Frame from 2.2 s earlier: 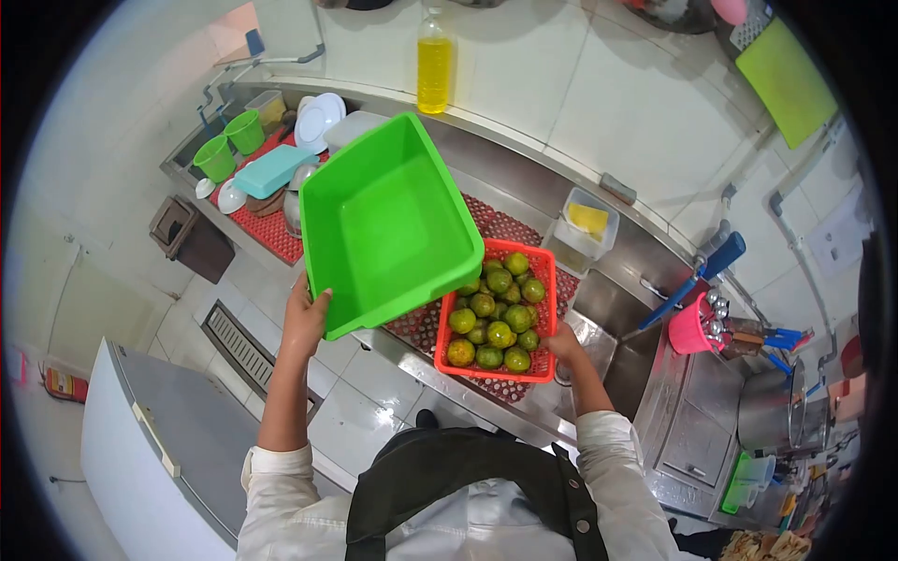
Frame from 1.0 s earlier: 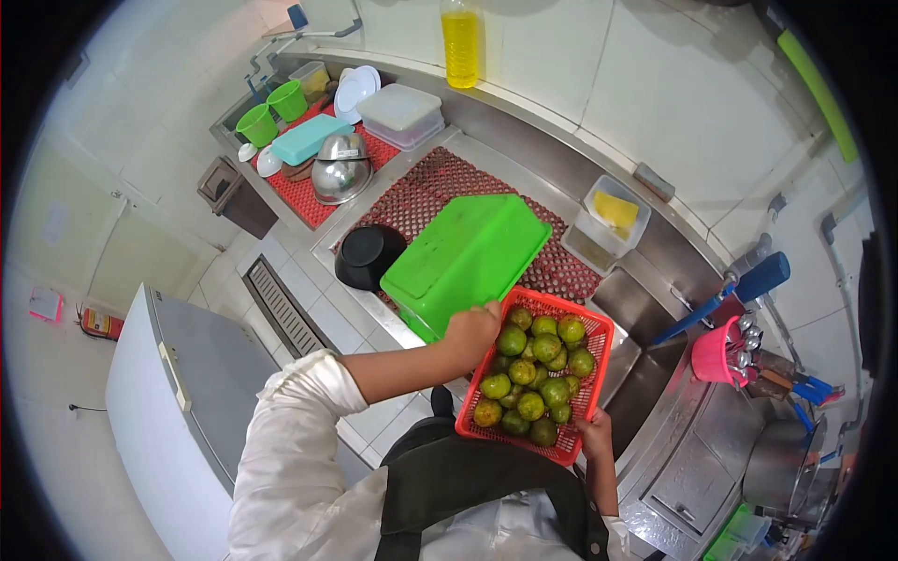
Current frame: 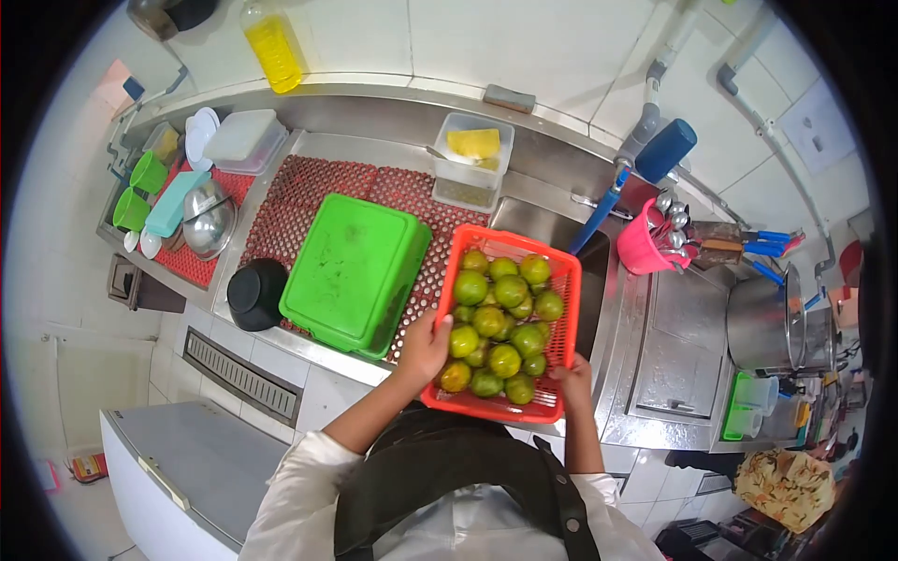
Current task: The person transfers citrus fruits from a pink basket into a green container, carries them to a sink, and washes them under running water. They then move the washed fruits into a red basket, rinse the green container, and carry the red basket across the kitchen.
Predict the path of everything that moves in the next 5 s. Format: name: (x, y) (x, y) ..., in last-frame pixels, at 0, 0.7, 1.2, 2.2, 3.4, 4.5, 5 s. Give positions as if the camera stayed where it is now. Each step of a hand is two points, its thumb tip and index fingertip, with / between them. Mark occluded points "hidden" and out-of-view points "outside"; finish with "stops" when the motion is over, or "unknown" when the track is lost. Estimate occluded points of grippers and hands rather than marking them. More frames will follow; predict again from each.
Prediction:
red basket of green citrus fruits: (502, 324) (527, 305) (517, 308) stops
left hand: (448, 318)/(446, 319) (463, 319)/(455, 284) (462, 322)/(458, 288) (529, 282)/(529, 266) (522, 299)/(525, 291) (530, 316)/(530, 309) (535, 292)/(536, 296)
right hand: (554, 371)/(551, 356) (556, 341)/(557, 328) (545, 337)/(544, 326) (618, 173)/(631, 182) (581, 250)/(582, 243) (579, 248)/(580, 240) (555, 265)/(555, 260)

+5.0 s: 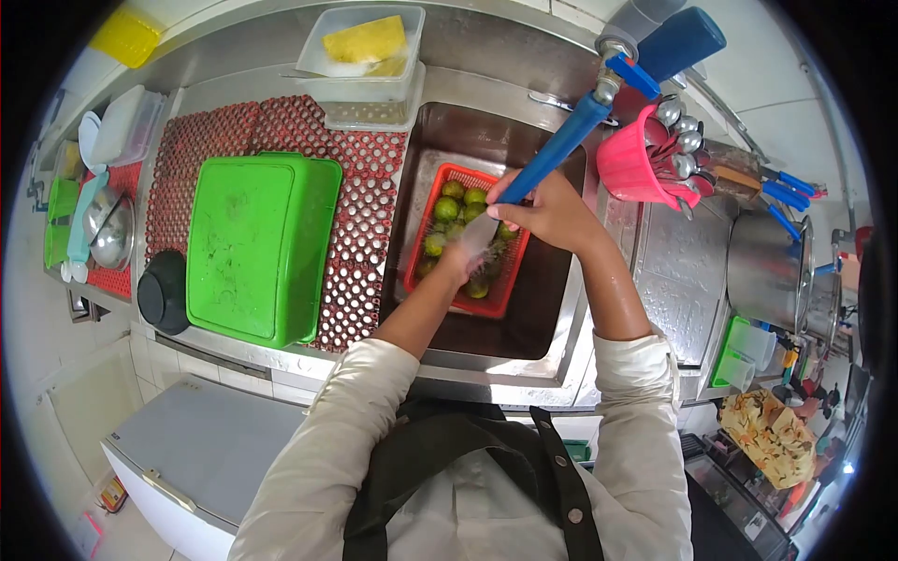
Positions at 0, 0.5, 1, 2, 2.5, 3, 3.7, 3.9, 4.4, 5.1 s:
red basket of green citrus fruits: (469, 241) (472, 241) (473, 240) (471, 244) (473, 241) (500, 251) (476, 298) (470, 305) (472, 350) (467, 359)
left hand: (484, 227)/(487, 230) (428, 201)/(425, 189) (484, 211)/(491, 208) (439, 224)/(433, 225) (430, 234)/(416, 231) (440, 236)/(434, 228) (399, 252)/(407, 258) (392, 261)/(400, 270) (418, 319)/(412, 321) (412, 326)/(404, 322)
right hand: (496, 216)/(498, 205) (497, 187)/(486, 186) (504, 193)/(489, 198) (622, 47)/(650, 35) (496, 269)/(509, 258) (569, 260)/(567, 267) (561, 296)/(549, 309) (552, 307)/(542, 321) (547, 357)/(543, 367) (524, 398)/(537, 396)

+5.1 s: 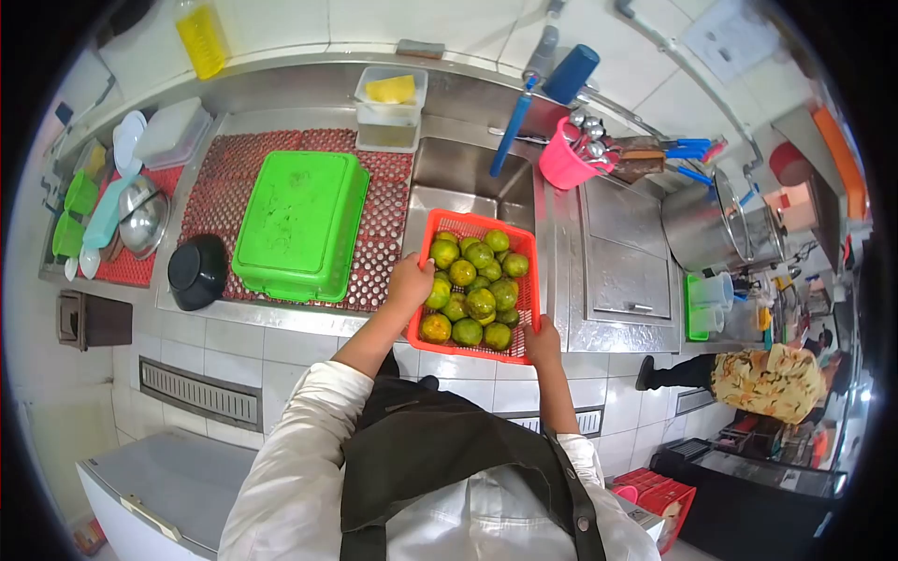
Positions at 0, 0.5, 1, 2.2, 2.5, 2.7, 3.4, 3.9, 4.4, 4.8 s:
left hand: (432, 260)/(424, 264) (429, 268)/(419, 258) (425, 276)/(426, 249) (413, 276)/(414, 246) (414, 278)/(420, 250) (416, 280)/(422, 251) (457, 211)/(461, 181) (476, 212)/(470, 235) (477, 223)/(470, 246) (473, 226)/(468, 246)
right hand: (525, 322)/(535, 323) (525, 326)/(527, 327) (500, 304)/(510, 282) (424, 289)/(426, 275) (477, 325)/(498, 332) (472, 346)/(474, 362) (465, 346)/(461, 350) (466, 347)/(476, 356) stops

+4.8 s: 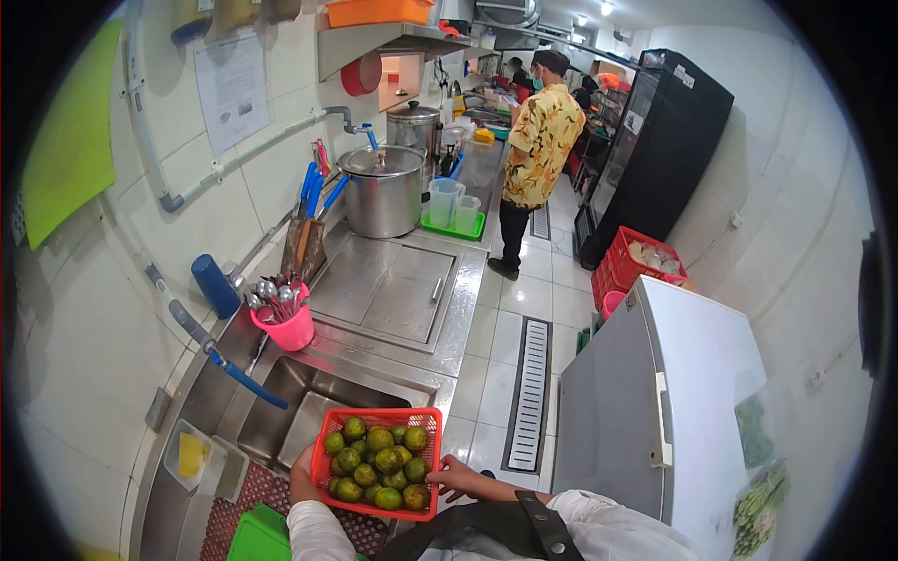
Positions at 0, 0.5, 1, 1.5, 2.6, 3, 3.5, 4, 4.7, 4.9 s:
red basket of green citrus fruits: (376, 463) (378, 460) (378, 461) (379, 462) (381, 461) (383, 457) (490, 381) (561, 286) (564, 224) (568, 214)
left hand: (325, 436)/(342, 445) (319, 434)/(339, 436) (314, 437)/(335, 441) (325, 441)/(339, 448) (323, 441)/(341, 448) (323, 432)/(345, 434) (437, 357)/(448, 362) (524, 267)/(531, 277) (538, 204)/(544, 213) (544, 196)/(549, 204)
right hand: (425, 478)/(437, 470) (428, 476)/(441, 460) (428, 477)/(441, 457) (429, 476)/(442, 458) (429, 471)/(440, 455) (443, 464)/(442, 441) (542, 382)/(528, 379) (598, 292)/(588, 293) (598, 238)/(594, 236) (600, 229)/(594, 229)

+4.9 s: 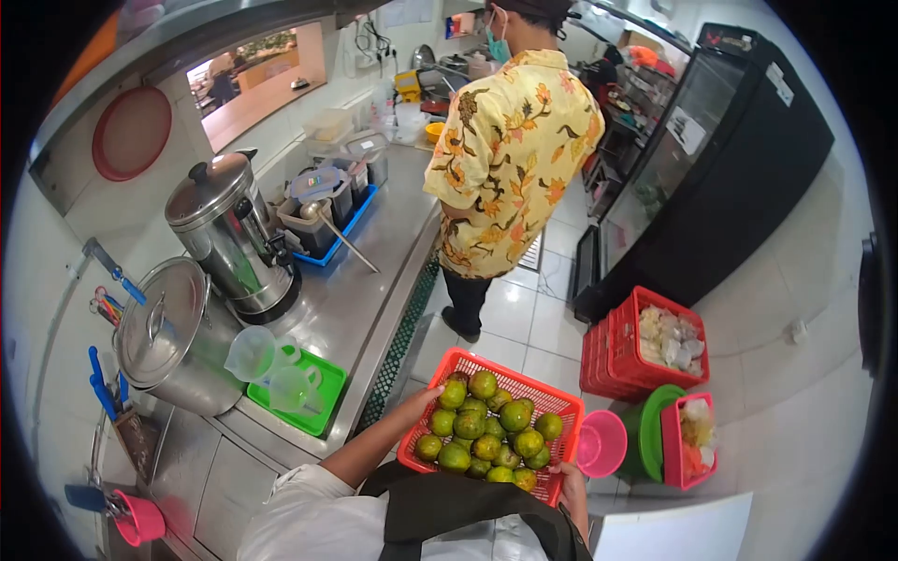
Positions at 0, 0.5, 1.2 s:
red basket of green citrus fruits: (491, 428) (449, 359) (407, 307)
left hand: (443, 387)/(458, 395) (385, 352)/(395, 352) (354, 315)/(359, 317)
right hand: (552, 469)/(547, 449) (517, 362)/(507, 335) (458, 294)/(458, 285)

